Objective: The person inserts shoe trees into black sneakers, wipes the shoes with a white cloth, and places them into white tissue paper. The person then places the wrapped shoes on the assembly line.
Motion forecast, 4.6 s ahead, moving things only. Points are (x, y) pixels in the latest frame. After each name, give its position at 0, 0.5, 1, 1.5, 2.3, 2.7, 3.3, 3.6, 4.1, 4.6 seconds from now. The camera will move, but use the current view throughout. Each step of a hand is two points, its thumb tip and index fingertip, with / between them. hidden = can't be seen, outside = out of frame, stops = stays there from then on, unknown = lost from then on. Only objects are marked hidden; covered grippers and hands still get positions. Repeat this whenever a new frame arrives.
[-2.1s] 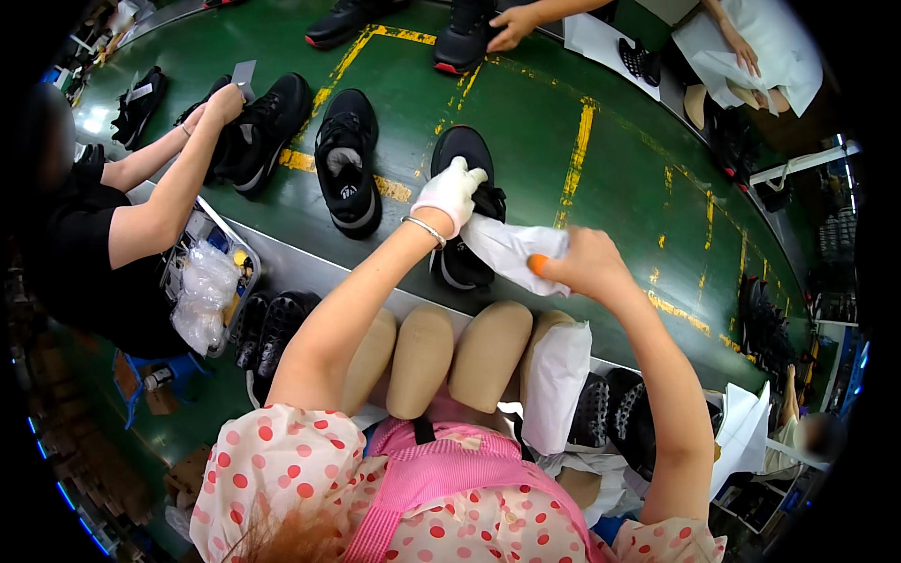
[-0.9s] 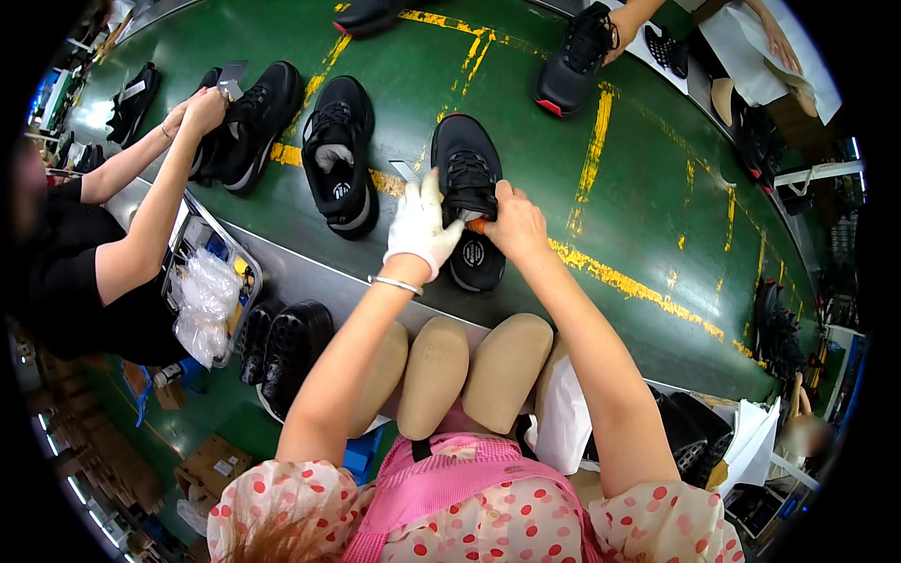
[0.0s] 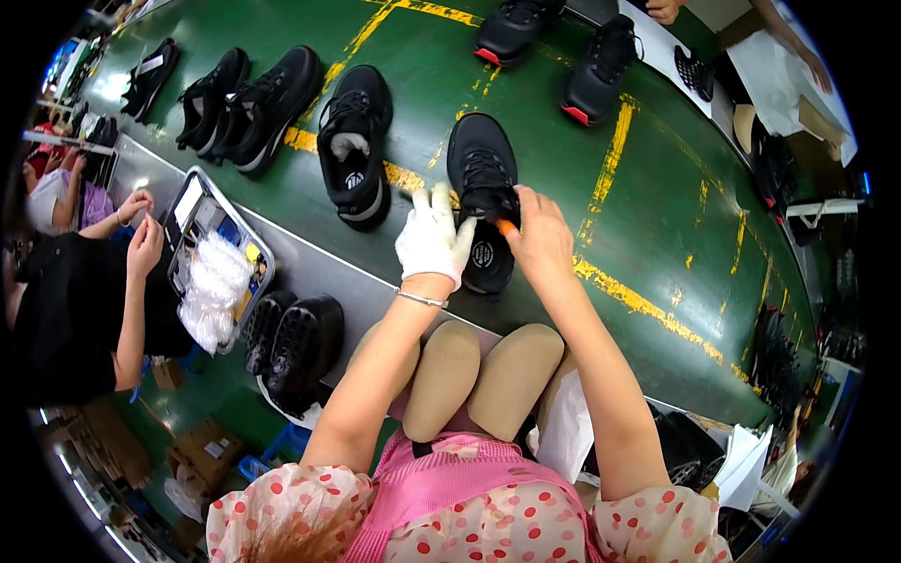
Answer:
black sneaker with grey sole: (483, 200) (482, 189) (485, 190) (486, 190) (476, 179) (474, 176) (472, 176) (487, 181) stops
flat metal strip tool: (422, 202) (427, 194) (432, 186) hidden hidden hidden hidden hidden (445, 173) (438, 172)
left hand: (470, 222)/(444, 189) (488, 203)/(490, 185) (475, 241)/(459, 210) (477, 241)/(460, 212) (470, 232)/(454, 202) (468, 227)/(448, 200) (465, 225)/(453, 212) (464, 222)/(457, 215) (472, 226)/(466, 206) (470, 225)/(459, 204)
right hand: (507, 227)/(520, 196) (502, 240)/(511, 225) (507, 206)/(512, 204) (500, 207)/(508, 204) (484, 213)/(497, 201) (485, 198)/(499, 194) (476, 193)/(494, 192) (483, 209)/(503, 208) (493, 201)/(500, 201) (481, 198)/(492, 198)

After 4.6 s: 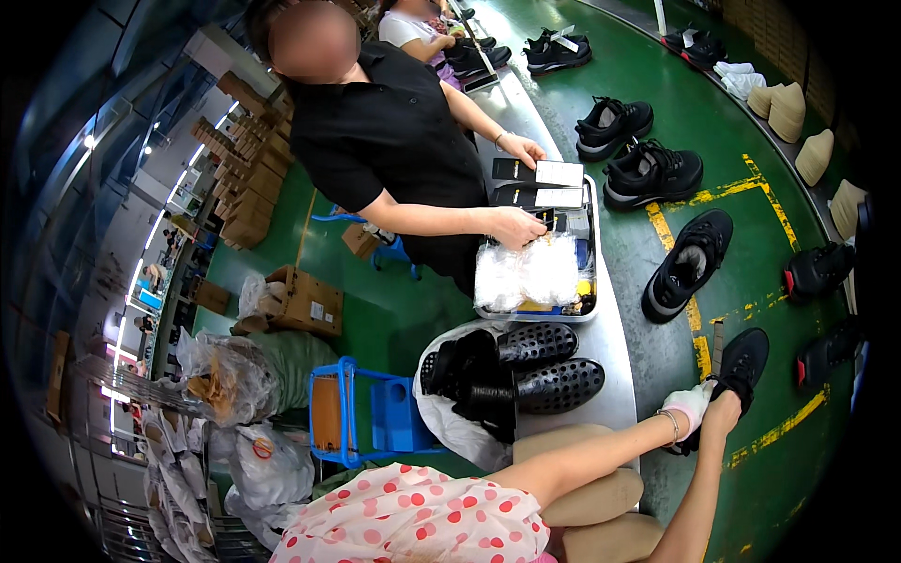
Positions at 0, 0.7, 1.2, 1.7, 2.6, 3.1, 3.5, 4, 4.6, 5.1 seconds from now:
black sneaker with grey sole: (732, 383) (728, 374) (694, 283) stops
shoe tree wrapped in white tissue: hidden (724, 386) (701, 352) hidden hidden hidden hidden hidden hidden hidden
flat metal strip tool: (717, 349) (738, 334) hidden hidden hidden hidden hidden hidden (511, 432) hidden
beige shoe tree: (558, 443) (558, 443) (558, 443) (558, 443) (558, 443) (558, 443) (558, 443) (558, 443) (586, 454) (600, 449)
left hand: (700, 403)/(705, 382) (701, 372)/(706, 366) (635, 442)/(651, 421) (508, 561)/(521, 552) (463, 514)/(468, 508) (469, 516)/(474, 509) (460, 515)/(465, 508) (460, 516)/(464, 511) (572, 481)/(591, 448) (580, 488)/(594, 436)
right hand: (720, 392)/(723, 399) (703, 457)/(725, 430) outside/(594, 557) outside outside outside outside outside outside (595, 507)/(635, 488)

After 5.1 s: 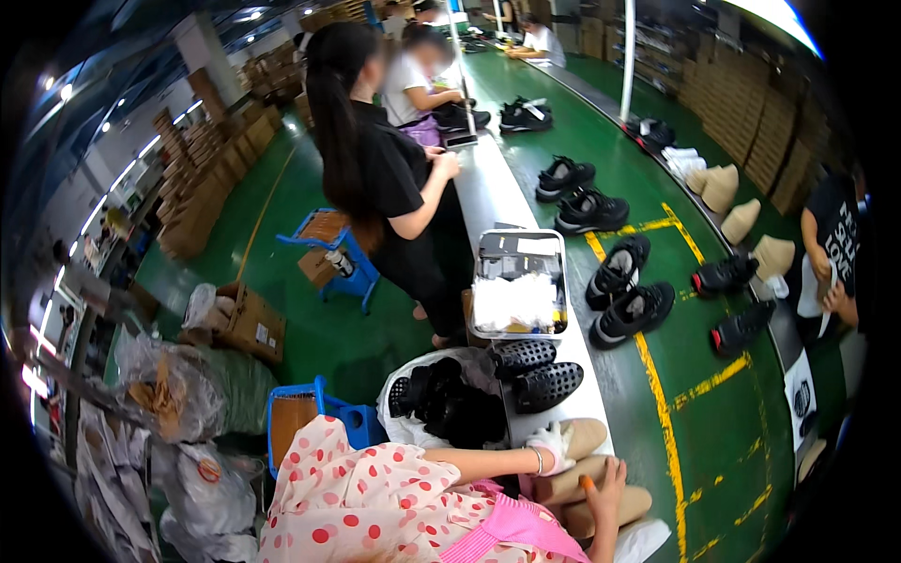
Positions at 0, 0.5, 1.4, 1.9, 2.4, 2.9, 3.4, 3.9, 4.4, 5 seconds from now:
beige shoe tree: (574, 439) (566, 451) (559, 467) (568, 464) (561, 470) (559, 468) (564, 470) (602, 471) (573, 493) (559, 532)
left hand: (571, 463)/(572, 423) (575, 478)/(569, 448) (593, 443)/(590, 442) (600, 439)/(597, 436) (601, 442)/(599, 436) (605, 439)/(603, 431) (610, 440)/(609, 429) (601, 431)/(601, 417) (584, 479)/(595, 478) (568, 526)/(574, 517)
right hand: (584, 481)/(612, 461) (572, 449)/(593, 434) (577, 464)/(599, 452) (578, 457)/(605, 442) (578, 458)/(602, 449) (567, 450)/(590, 438) (578, 454)/(596, 442) (641, 462)/(634, 453) (606, 476)/(613, 463) (588, 523)/(599, 507)

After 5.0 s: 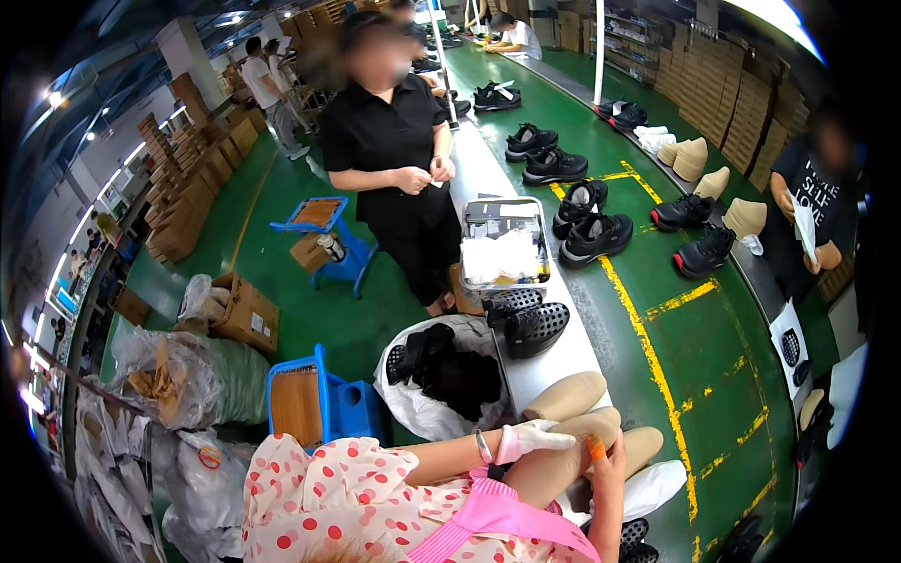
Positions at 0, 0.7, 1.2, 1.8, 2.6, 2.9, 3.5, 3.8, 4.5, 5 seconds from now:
beige shoe tree: (563, 457) (304, 303) (583, 510) (599, 529) (598, 561) (587, 550) outside outside (711, 505) (697, 498)
black sneaker with red toe tip: hidden hidden hidden (725, 547) (725, 547) (725, 547) (725, 547) (725, 547) (685, 514) (675, 515)
left hand: (571, 440)/(576, 439) (275, 302)/(292, 283) (575, 505)/(591, 495) (611, 506)/(618, 505) (607, 547)/(610, 543) (597, 537)/(601, 537) (642, 556)/(646, 551) (693, 542)/(688, 544) (727, 515)/(737, 502) (722, 504)/(720, 499)
right hand: (591, 438)/(600, 424) (551, 474)/(550, 464) (632, 497)/(639, 465) unknown

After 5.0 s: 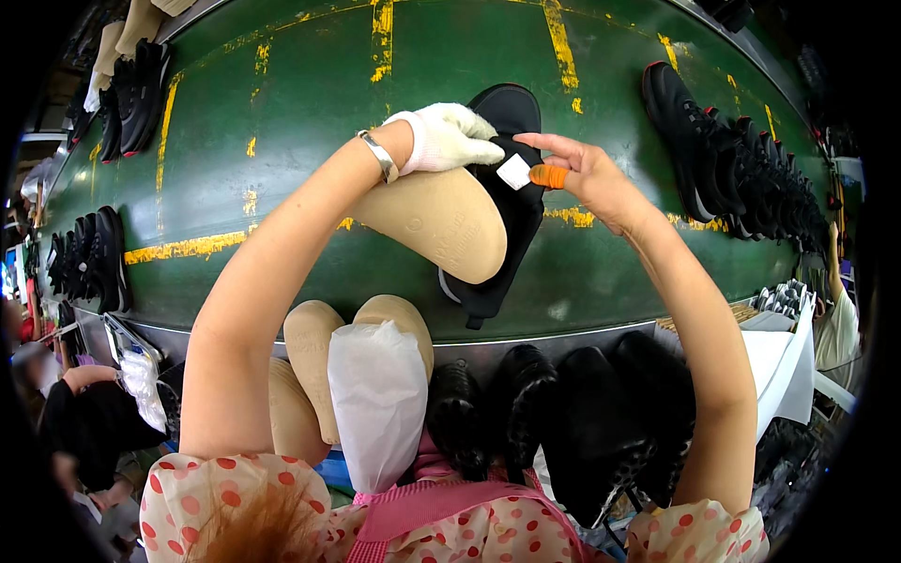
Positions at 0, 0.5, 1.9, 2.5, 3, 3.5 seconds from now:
beige shoe tree: (434, 222) (434, 223) (511, 225) (506, 230) (491, 235) (495, 232)
black sneaker with red toe tip: (500, 201) (504, 209) (553, 197) (542, 205) stops
black sneaker with red toe tip: (680, 138) (680, 138) (678, 142) (625, 188) stops
left hand: (495, 155)/(486, 145) (499, 157)/(493, 163) (552, 159)/(539, 171) (550, 166)/(535, 179) (544, 175)/(537, 180) (548, 175)/(538, 179)
right hand: (534, 174)/(516, 145) (530, 167)/(509, 151) (682, 177)/(691, 171) (593, 183)/(591, 161) (581, 164)/(577, 172) (582, 163)/(578, 170)

